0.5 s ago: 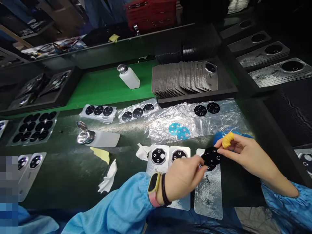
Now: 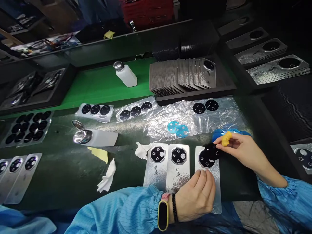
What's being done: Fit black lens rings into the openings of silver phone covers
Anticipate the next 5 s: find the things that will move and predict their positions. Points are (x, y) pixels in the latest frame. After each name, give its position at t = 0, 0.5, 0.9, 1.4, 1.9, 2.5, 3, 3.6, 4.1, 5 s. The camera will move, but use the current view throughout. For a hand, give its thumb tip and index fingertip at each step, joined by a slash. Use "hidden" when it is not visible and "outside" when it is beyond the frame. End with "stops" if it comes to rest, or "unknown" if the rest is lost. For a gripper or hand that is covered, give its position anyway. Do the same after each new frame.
black lens ring: (213, 152) (207, 159) stops
right hand: (215, 145)/(221, 147) (205, 152)/(216, 155) (205, 151)/(216, 156) (205, 150)/(214, 158) (206, 149)/(215, 157) (206, 151)/(214, 155) (207, 149)/(215, 153) (210, 149)/(212, 155) (211, 149)/(213, 156) (214, 151)/(216, 166)

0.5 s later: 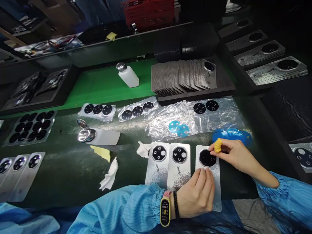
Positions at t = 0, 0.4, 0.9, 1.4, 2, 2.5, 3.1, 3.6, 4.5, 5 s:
right hand: (206, 150)/(217, 154) (206, 150)/(216, 154) (206, 149)/(215, 157) (207, 148)/(215, 155) (207, 149)/(214, 154) (207, 148)/(215, 152) (210, 148)/(212, 154) (211, 148)/(213, 155) (214, 150)/(216, 164) unknown

